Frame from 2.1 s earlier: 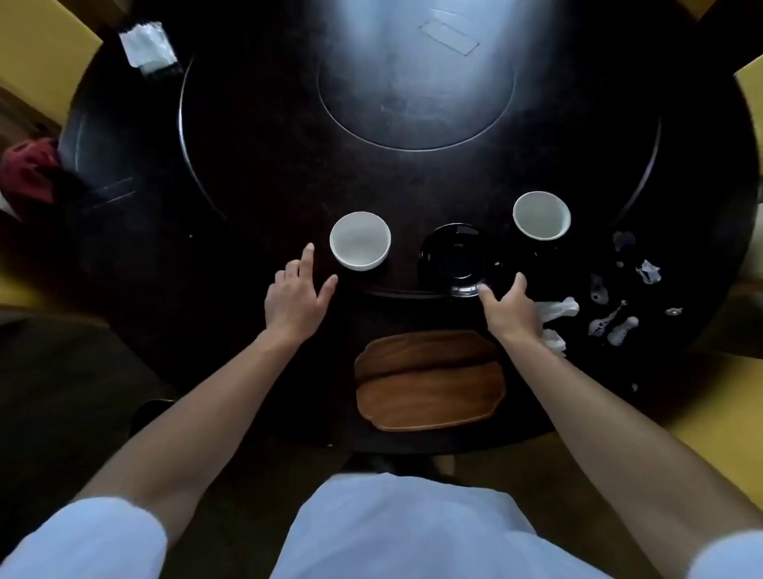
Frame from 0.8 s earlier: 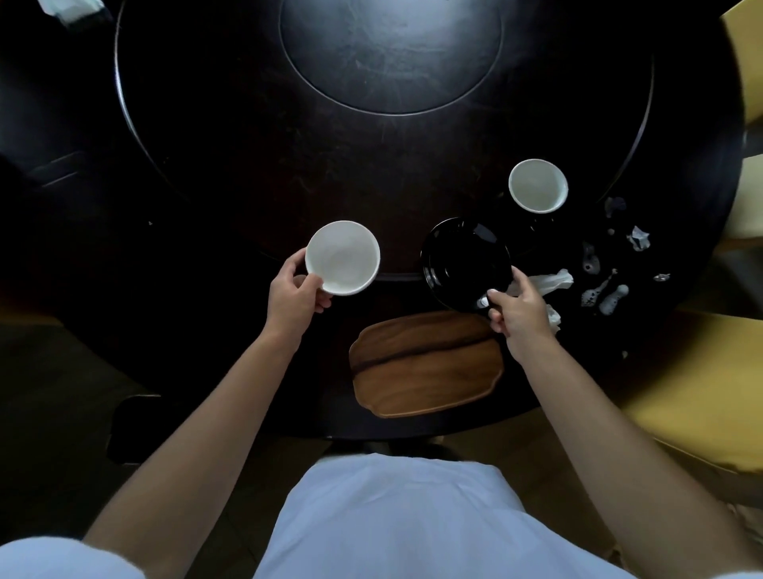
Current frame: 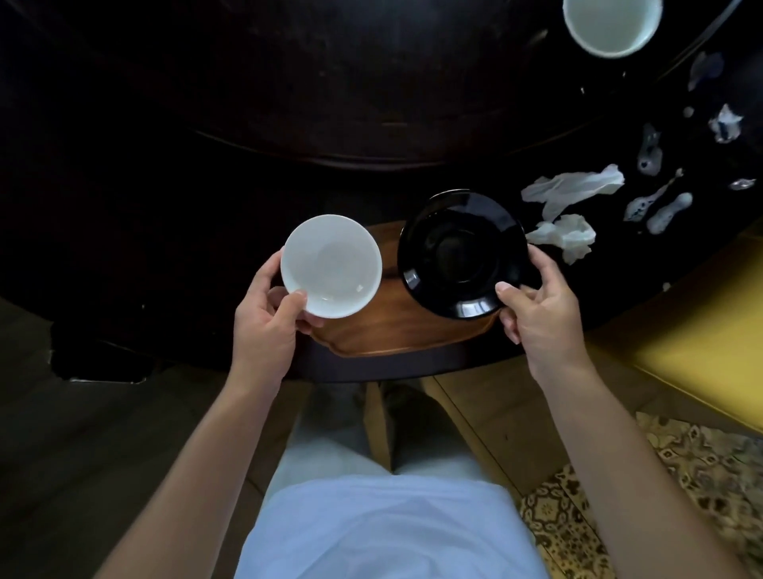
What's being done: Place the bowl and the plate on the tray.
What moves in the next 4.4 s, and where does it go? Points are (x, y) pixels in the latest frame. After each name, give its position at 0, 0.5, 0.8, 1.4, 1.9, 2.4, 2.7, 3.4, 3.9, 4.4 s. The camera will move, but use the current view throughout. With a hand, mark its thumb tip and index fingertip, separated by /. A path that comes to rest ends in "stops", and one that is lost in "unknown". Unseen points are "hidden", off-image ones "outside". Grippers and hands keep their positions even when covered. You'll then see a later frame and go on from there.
white bowl: (330, 266) (342, 259) (350, 258) (349, 258) (350, 266) stops
black cup with white interior: (612, 21) (612, 21) (612, 21) (612, 21) (612, 21) (611, 9) (616, 4) (562, 95) (487, 205) (463, 240)
left hand: (298, 288)/(283, 249) (312, 283)/(294, 245) (319, 282)/(302, 242) (321, 280)/(299, 238) (336, 154)/(333, 133) (411, 68)/(395, 13) stops
right hand: (501, 284)/(521, 243) (502, 270)/(519, 233) (508, 256)/(523, 234) (508, 252)/(516, 235) (611, 134)/(608, 128) (623, 70)/(601, 87) (630, 56)/(610, 85) (585, 154)/(565, 194) (513, 250)/(506, 287) (489, 284)/(473, 302)

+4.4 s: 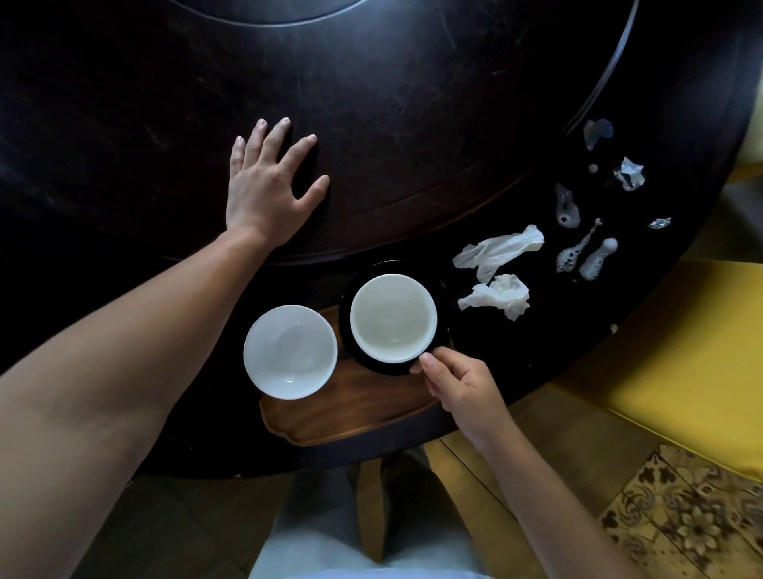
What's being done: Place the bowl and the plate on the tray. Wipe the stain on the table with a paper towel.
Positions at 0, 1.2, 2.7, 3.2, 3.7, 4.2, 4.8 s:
long crumpled white paper towel: (497, 251) (497, 251) (519, 223) (536, 177) (581, 173) (609, 126) (614, 142)
crumpled white paper towel wad: (498, 295) (498, 295) (500, 301) (614, 284) (716, 224) (700, 220) (675, 223)
left hand: (323, 176)/(307, 136) (484, 247)/(502, 201) (512, 238)/(498, 233) (512, 193)/(525, 162) (566, 161)/(576, 173) (626, 132)/(626, 96) (625, 131)/(606, 134)
right hand: (425, 357)/(413, 376) (532, 307)/(542, 273) (514, 302)/(512, 289) (617, 291)/(633, 287) (710, 230)/(715, 227) (691, 227)/(711, 190) (657, 232)/(666, 219)

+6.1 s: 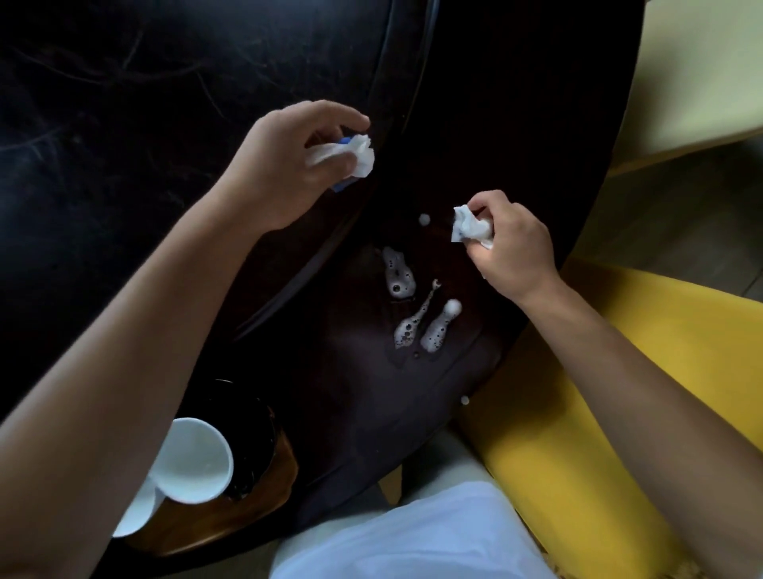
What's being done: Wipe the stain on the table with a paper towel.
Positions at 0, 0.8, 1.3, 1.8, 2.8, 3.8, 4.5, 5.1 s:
long crumpled white paper towel: (345, 155) outside outside outside outside outside (114, 563) (111, 566)
crumpled white paper towel wad: (479, 232) (421, 361) outside outside outside (194, 556) (188, 517) (178, 526)
blue wrapper scrap: (345, 174) outside outside outside outside outside outside outside
silvery white wrapper scrap: (465, 224) (379, 332) outside outside outside (178, 540) (167, 513) (161, 515)
tiny foil scrap: hidden (400, 329) outside outside outside hidden hidden hidden
left hand: (349, 158)/(364, 125) outside outside outside outside (147, 557)/(143, 551) (141, 535)/(122, 518) (126, 550)/(124, 529)
right hand: (469, 237)/(473, 212) (382, 344)/(395, 326) outside outside outside (186, 544)/(194, 544) (172, 525)/(190, 488) (196, 531)/(197, 519)

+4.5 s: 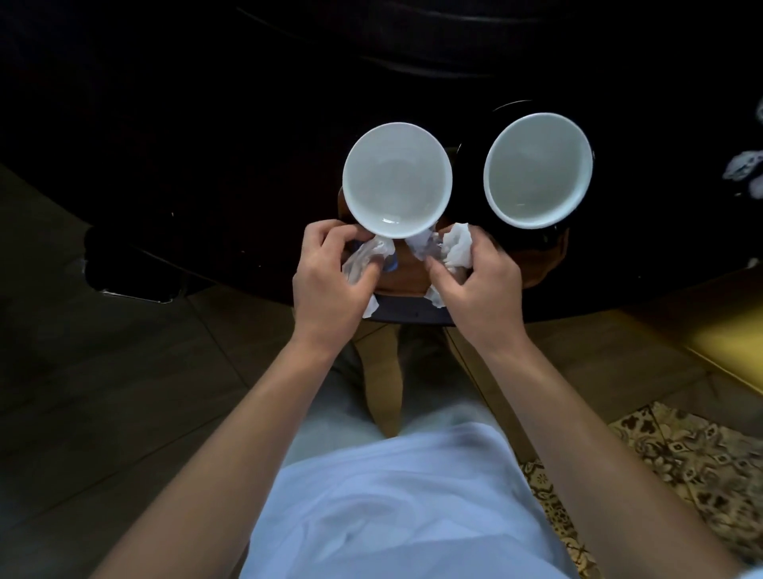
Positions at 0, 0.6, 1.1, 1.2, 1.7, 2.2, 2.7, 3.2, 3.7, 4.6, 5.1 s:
long crumpled white paper towel: (366, 265) (365, 265) (372, 271) (366, 266) (380, 263) (382, 261) (374, 260) (378, 255) (384, 263) outside outside
left hand: (381, 256)/(358, 231) (365, 262)/(359, 244) (360, 251)/(360, 246) (355, 245)/(355, 242) (365, 259)/(358, 243) (375, 271)/(356, 252) (303, 108)/(297, 87) outside outside outside (747, 1)/outside
right hand: (429, 256)/(450, 231) (454, 273)/(469, 258) (454, 266)/(459, 251) (458, 266)/(463, 252) (462, 268)/(466, 252) (460, 272)/(473, 249) (414, 291)/(418, 260) (387, 280)/(388, 257) (399, 281)/(402, 274) outside outside

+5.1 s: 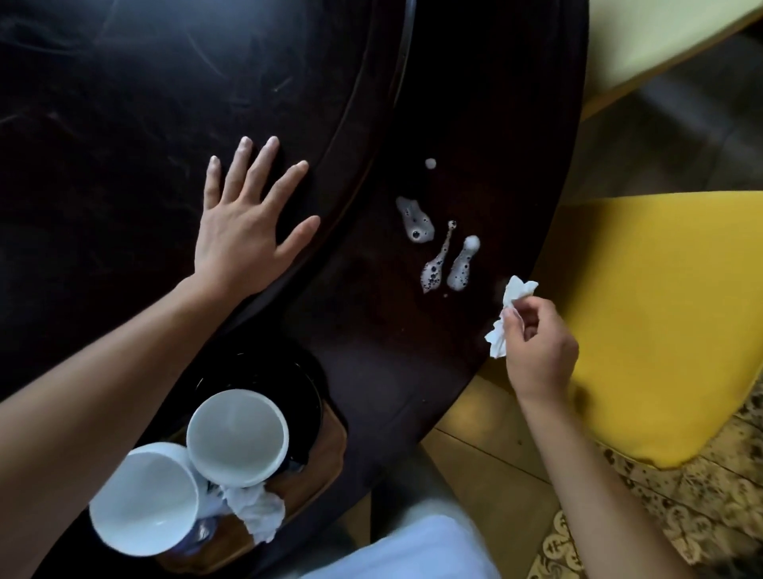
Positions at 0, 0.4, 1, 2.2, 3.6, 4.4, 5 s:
long crumpled white paper towel: (508, 315) (461, 350) (483, 236) (445, 286) (420, 189) (410, 179) (422, 196)
right hand: (511, 311)/(515, 309) (466, 350)/(469, 350) (501, 237)/(499, 231) (464, 282)/(458, 272) (436, 190)/(429, 175) (422, 173)/(423, 176) (438, 197)/(434, 193)

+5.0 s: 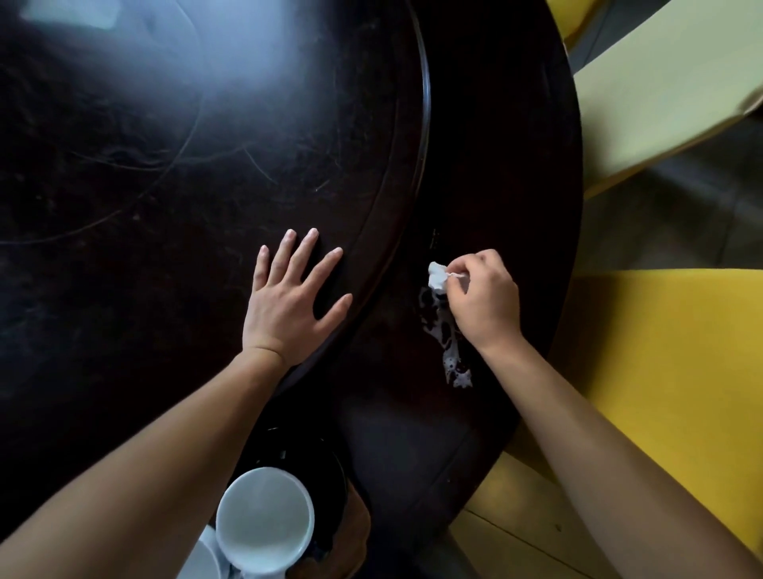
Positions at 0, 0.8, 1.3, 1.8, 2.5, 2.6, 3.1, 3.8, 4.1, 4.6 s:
long crumpled white paper towel: (441, 278) (435, 279) (453, 254) (441, 291) (460, 272) (458, 266) (451, 351) (458, 285) (453, 366) (480, 337)
right hand: (456, 278)/(452, 275) (450, 289)/(441, 278) (467, 246)/(457, 232) (450, 290)/(441, 278) (478, 264)/(466, 244) (475, 254)/(459, 235) (468, 348)/(455, 323) (476, 283)/(465, 265) (471, 369)/(462, 344) (496, 347)/(488, 326)

